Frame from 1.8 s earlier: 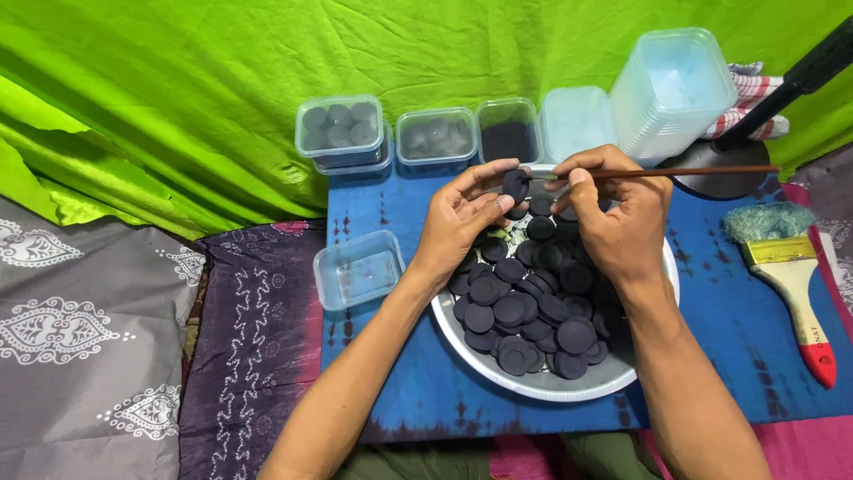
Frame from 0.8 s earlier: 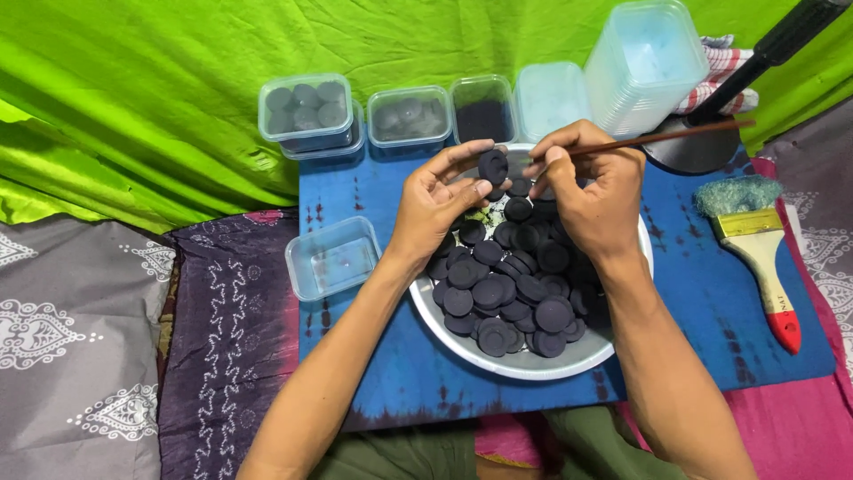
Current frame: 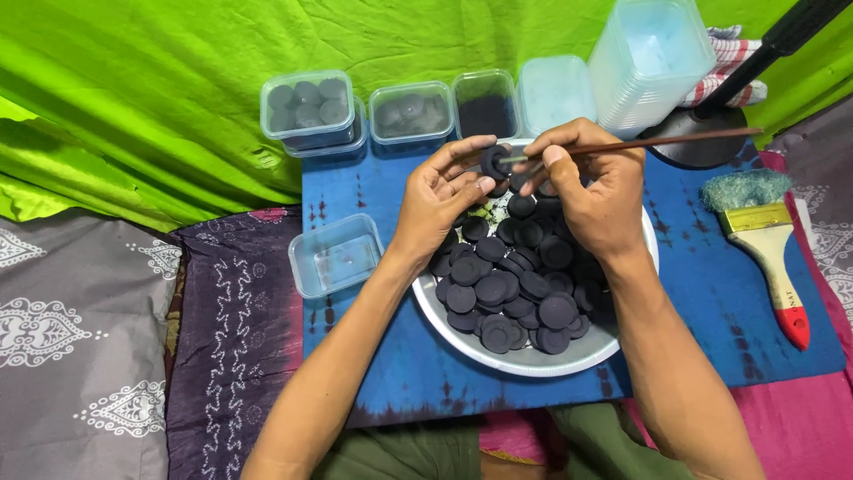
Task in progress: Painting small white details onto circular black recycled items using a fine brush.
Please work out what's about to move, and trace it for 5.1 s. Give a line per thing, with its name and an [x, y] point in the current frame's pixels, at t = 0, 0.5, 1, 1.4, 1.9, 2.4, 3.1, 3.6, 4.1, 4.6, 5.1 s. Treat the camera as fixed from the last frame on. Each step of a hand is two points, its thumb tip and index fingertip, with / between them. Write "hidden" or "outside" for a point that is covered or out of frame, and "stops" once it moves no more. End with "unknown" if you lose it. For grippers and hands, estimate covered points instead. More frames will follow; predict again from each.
thin brown paintbrush: [629, 144] [640, 135] [639, 129] [635, 136] [634, 134] [640, 141] [638, 128] [643, 141] [645, 138] [649, 128] [653, 131]
right hand: [547, 152]/[529, 156] [559, 142]/[544, 152] [561, 145]/[545, 157] [556, 139]/[539, 147] [554, 151]/[539, 166] [558, 140]/[542, 148] [561, 146]/[546, 160] [561, 141]/[546, 150] [565, 145]/[548, 158] [568, 138]/[552, 152] [573, 136]/[560, 140]

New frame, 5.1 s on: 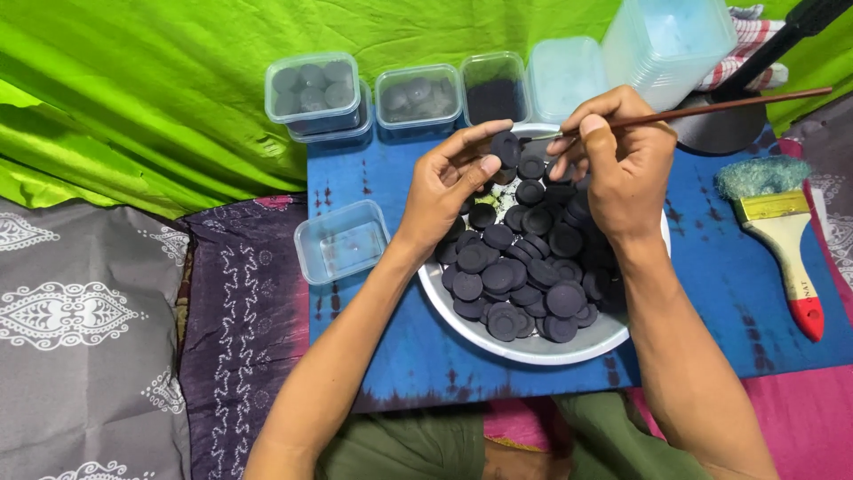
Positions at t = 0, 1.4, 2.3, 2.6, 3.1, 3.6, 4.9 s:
right hand: [587, 121]/[574, 124] [578, 122]/[560, 134] [582, 124]/[564, 136] [586, 117]/[576, 120] [575, 134]/[561, 141] [583, 120]/[572, 124] [585, 124]/[576, 126]

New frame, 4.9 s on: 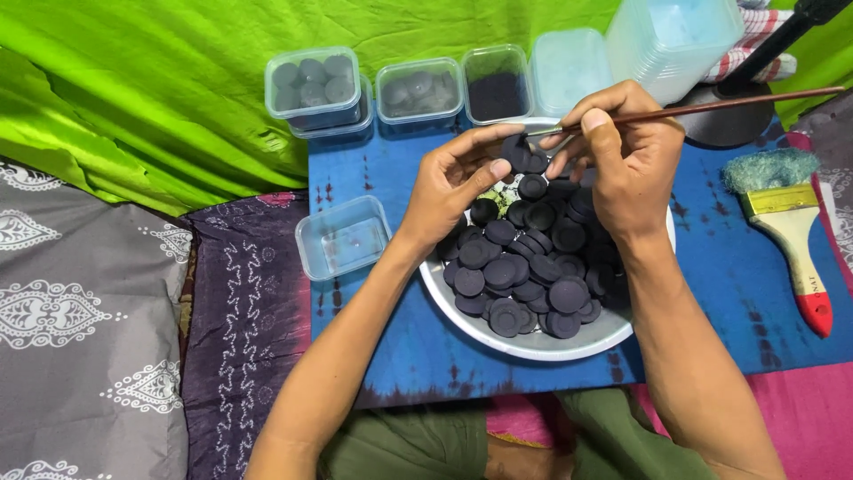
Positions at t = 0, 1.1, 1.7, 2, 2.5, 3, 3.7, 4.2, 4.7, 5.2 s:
right hand: [588, 117]/[578, 118] [594, 113]/[580, 117] [581, 131]/[565, 139] [585, 122]/[571, 125] [591, 113]/[576, 119] [579, 130]/[564, 136] [591, 114]/[575, 121] [578, 131]/[565, 139] [590, 113]/[578, 119] [591, 115]/[576, 122]

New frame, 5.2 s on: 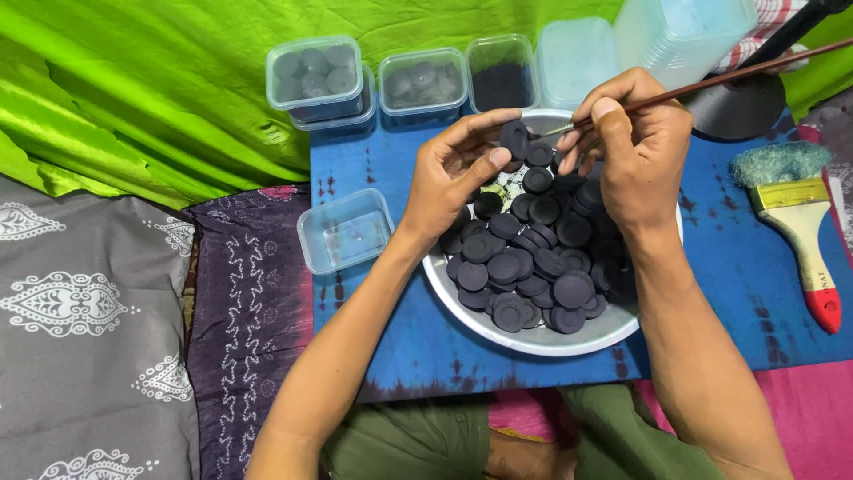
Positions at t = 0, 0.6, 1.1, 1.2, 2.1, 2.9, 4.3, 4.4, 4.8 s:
right hand: [600, 104]/[584, 112] [585, 120]/[572, 128] [592, 114]/[577, 120] [588, 118]/[574, 126] [599, 99]/[590, 104] [588, 120]/[573, 126] [598, 102]/[586, 107] [598, 106]/[585, 112] [590, 119]/[574, 128]

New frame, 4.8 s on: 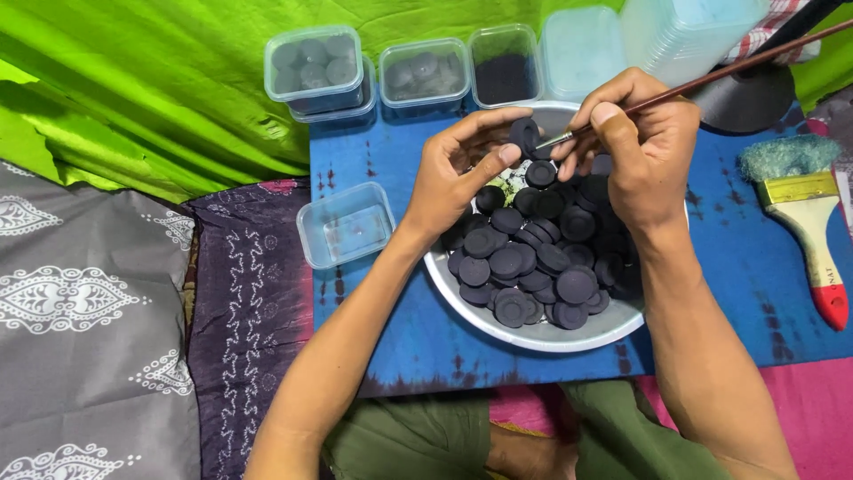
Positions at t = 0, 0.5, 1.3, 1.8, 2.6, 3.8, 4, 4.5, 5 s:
right hand: [597, 111]/[581, 120] [614, 90]/[598, 97] [596, 112]/[580, 118] [610, 96]/[597, 102] [599, 104]/[582, 116] [595, 106]/[579, 116] [599, 103]/[583, 116] stops

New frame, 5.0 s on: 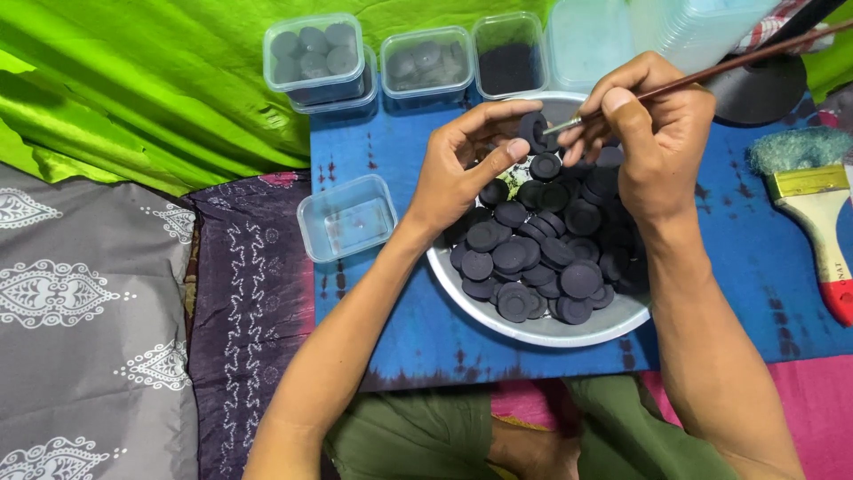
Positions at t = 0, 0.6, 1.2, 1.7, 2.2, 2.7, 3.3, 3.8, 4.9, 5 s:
thin brown paintbrush: [701, 75] [702, 68] [704, 76] [700, 77] [699, 72] [701, 72] [704, 75] [711, 61] [717, 62] [723, 63]
left hand: [527, 152]/[534, 109] [526, 152]/[534, 108] [525, 151]/[536, 108] [525, 147]/[534, 107] [525, 147]/[534, 107] [524, 146]/[535, 108] [525, 148]/[537, 108] [526, 145]/[536, 97] [524, 134]/[539, 100] [526, 138]/[536, 96]
right hand: [609, 96]/[592, 104] [613, 86]/[598, 100] [616, 87]/[600, 93] [609, 96]/[594, 105] [611, 93]/[595, 104] [616, 86]/[597, 97] [612, 82]/[597, 86] [609, 84]/[592, 93] [614, 77]/[590, 96] [623, 71]/[600, 87]

